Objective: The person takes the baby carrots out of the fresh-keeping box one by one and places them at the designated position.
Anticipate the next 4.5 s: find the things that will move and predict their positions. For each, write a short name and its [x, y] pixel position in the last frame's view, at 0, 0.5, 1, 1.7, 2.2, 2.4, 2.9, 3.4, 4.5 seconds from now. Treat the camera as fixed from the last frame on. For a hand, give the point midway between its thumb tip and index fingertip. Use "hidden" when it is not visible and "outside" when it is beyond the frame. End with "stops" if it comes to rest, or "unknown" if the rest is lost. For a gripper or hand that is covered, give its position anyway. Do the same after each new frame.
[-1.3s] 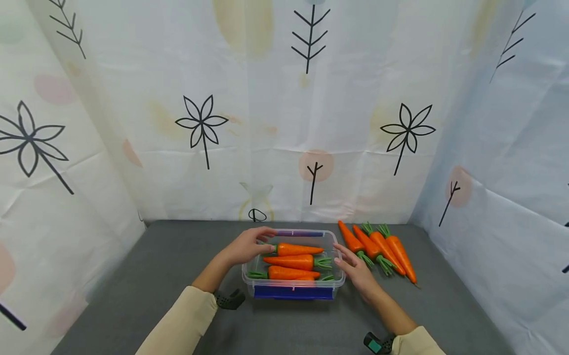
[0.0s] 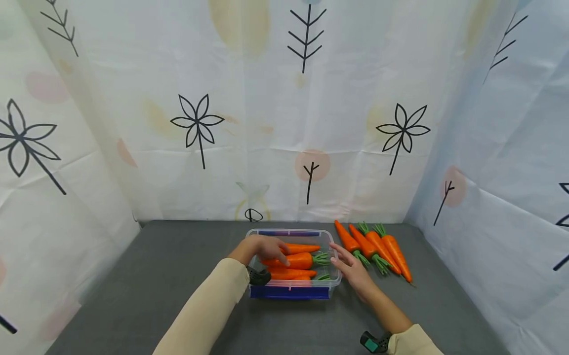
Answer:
orange carrot with green top: [295, 261] [296, 256] [284, 238] [254, 219] [236, 219] [230, 224] [225, 235] [223, 240] [221, 244]
left hand: [290, 262] [291, 257] [276, 241] [247, 225] [230, 225] [224, 230] [218, 241] [216, 244] [215, 231]

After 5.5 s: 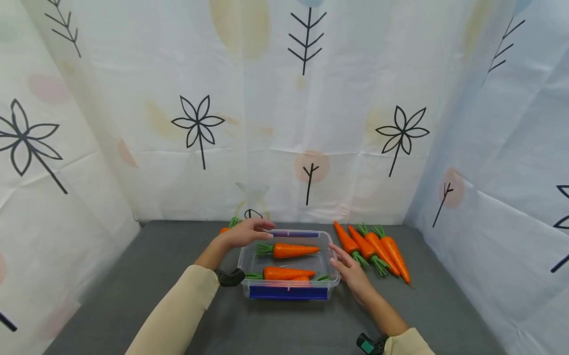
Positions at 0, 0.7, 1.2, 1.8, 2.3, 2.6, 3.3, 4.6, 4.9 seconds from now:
orange carrot with green top: [288, 251] [288, 251] [289, 251] [290, 257] [290, 256] [286, 248] [261, 223] [208, 231] [205, 237]
left hand: [272, 233] [283, 248] [281, 253] [282, 260] [281, 256] [277, 250] [251, 228] [201, 239] [196, 247]

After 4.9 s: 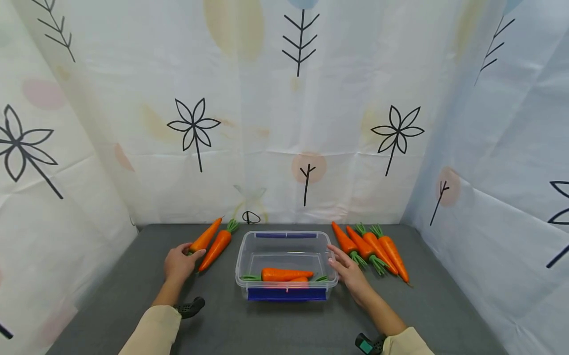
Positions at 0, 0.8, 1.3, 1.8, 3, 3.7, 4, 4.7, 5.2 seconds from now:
orange carrot with green top: [278, 274] [278, 274] [278, 274] [278, 274] [278, 274] [278, 274] [278, 274] [280, 274] [283, 264]
left hand: [193, 250] [190, 255] [189, 254] [192, 250] [272, 238] [284, 261] [284, 267] [280, 276] [284, 265]

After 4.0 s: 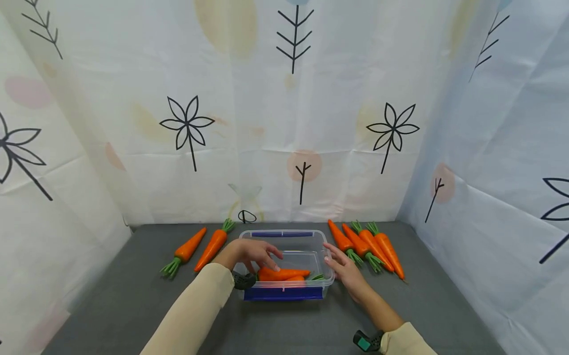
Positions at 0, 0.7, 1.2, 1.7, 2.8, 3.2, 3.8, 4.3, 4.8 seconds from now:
orange carrot with green top: [276, 274] [276, 273] [279, 263] [272, 247] [219, 225] [203, 235] [197, 248] [196, 252] [195, 254]
left hand: [280, 267] [277, 275] [280, 265] [275, 247] [219, 226] [202, 238] [194, 252] [192, 257] [192, 258]

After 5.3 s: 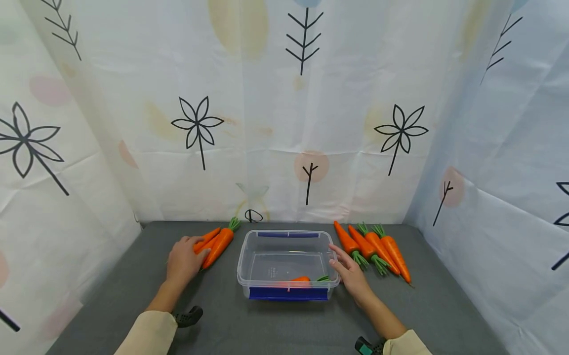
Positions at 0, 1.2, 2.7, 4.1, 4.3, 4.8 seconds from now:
orange carrot with green top: [297, 281] [297, 281] [297, 281] [293, 275] [291, 272] [280, 256]
left hand: [203, 247] [279, 242] [303, 274] [308, 277] [306, 271] [293, 256]

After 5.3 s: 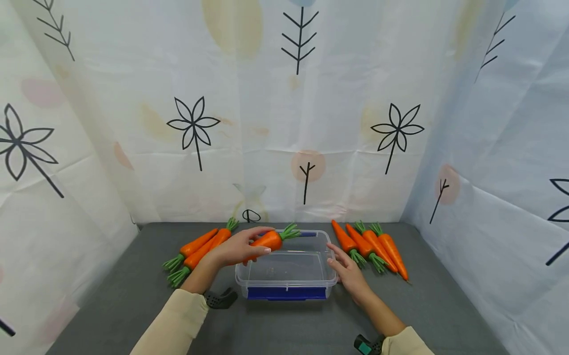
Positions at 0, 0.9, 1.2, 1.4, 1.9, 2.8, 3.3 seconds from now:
orange carrot with green top: [263, 244] [206, 227] [193, 228] [186, 231] [176, 238] [174, 248] [173, 248]
left hand: [271, 242] [207, 222] [193, 224] [186, 227] [173, 238] [170, 249] [168, 250]

